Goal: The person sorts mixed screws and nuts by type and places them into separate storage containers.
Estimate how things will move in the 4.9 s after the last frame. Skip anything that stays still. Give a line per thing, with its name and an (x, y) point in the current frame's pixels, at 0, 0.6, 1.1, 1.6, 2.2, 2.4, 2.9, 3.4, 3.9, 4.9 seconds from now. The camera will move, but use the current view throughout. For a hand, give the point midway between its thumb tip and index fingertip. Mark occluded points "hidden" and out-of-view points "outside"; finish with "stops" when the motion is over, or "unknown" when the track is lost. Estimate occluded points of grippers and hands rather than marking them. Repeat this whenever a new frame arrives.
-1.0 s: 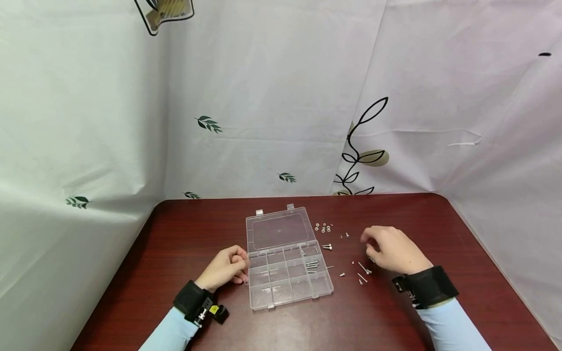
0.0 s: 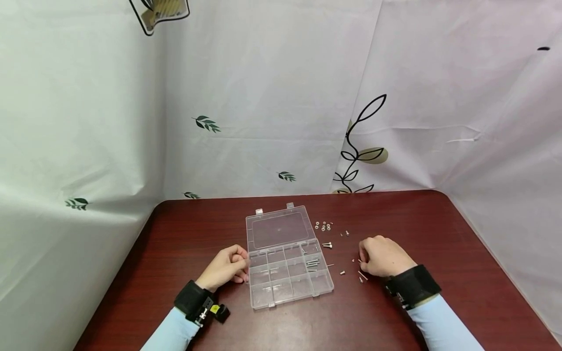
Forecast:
long thin silver screw: (363, 275) (359, 275) (342, 266) (319, 261) hidden hidden hidden hidden hidden hidden
right hand: (368, 266) (366, 275) (351, 266) (321, 263) (331, 258) (333, 265) (337, 271) (338, 265) (337, 262) (358, 228)

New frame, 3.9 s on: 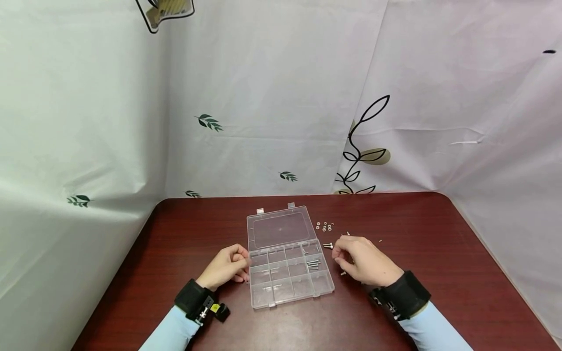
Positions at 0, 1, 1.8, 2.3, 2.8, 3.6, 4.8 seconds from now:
medium thin silver screw: (372, 250) (372, 250) (372, 250) (373, 251) (374, 249) (335, 263) (317, 284)
right hand: (338, 262) (359, 229) (382, 252) (379, 253) (383, 253) (345, 266) (348, 246)

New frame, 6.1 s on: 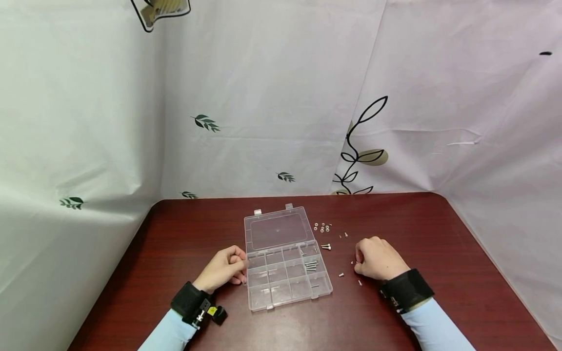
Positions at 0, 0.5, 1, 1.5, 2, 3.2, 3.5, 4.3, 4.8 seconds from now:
long silver screw: (357, 265) (356, 260) (332, 261) (298, 250) stops
thick silver bolt: (327, 248) (327, 248) (327, 248) (327, 248) (327, 248) (327, 250) (329, 252) (315, 247) (296, 249)
right hand: (365, 265) (363, 260) (337, 262) (297, 249) (321, 227) (333, 253) (335, 255) (321, 250) (300, 253)

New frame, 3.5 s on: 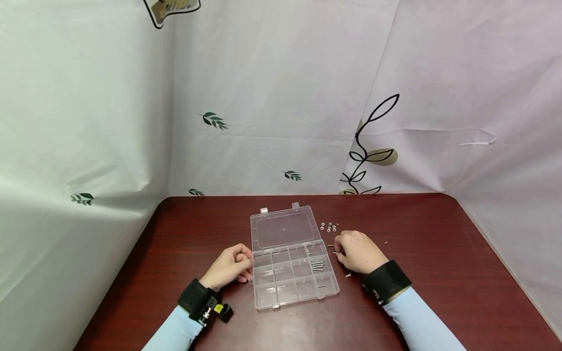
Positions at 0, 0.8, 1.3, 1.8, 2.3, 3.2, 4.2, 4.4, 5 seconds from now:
thick silver bolt: (336, 253) (322, 247) (303, 249) (294, 254) stops
thick silver bolt: (331, 246) (331, 246) (331, 246) (331, 246) (331, 246) (334, 254) (309, 247) (303, 249) (299, 255)
right hand: (342, 255) (329, 250) (306, 252) (312, 233) (332, 241) (343, 258) (314, 250) (310, 252) (319, 236)

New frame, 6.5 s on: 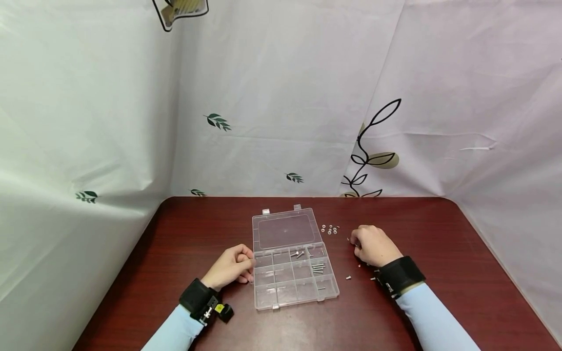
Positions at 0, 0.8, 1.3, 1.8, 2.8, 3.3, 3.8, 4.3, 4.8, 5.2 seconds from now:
short silver screw: (357, 246) (331, 253) (309, 270) (306, 269) (301, 268) (301, 268) (301, 268) hidden hidden hidden
short stubby silver screw: (376, 271) (376, 271) (376, 271) (376, 271) (378, 273) (379, 274) (380, 280) (344, 271) (315, 267) (307, 267)
right hand: (360, 248) (337, 256) (311, 272) (301, 268) (376, 272) (383, 280) (390, 282) (351, 274) (318, 270) (306, 268)

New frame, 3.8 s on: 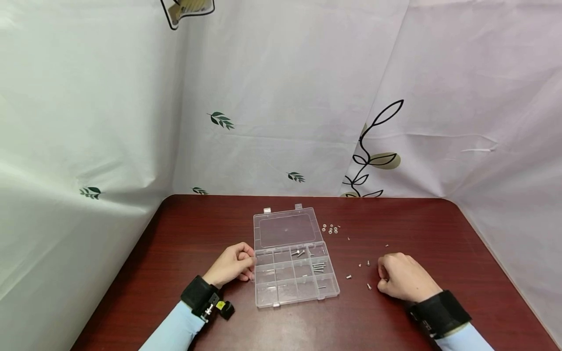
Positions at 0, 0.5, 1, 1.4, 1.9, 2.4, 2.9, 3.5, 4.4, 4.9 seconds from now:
short stubby silver screw: (380, 280) (344, 270) (315, 265) (308, 266) (301, 267) (301, 267) (301, 267) (301, 267) (301, 267) hidden
small silver screw: (369, 262) (369, 262) (369, 262) (369, 262) (369, 262) (369, 262) (369, 262) (369, 267) (323, 271) (305, 271)
right hand: (390, 282) (352, 273) (319, 268) (307, 266) (326, 256) (358, 264) (371, 266) (378, 270) (330, 274) (306, 273)

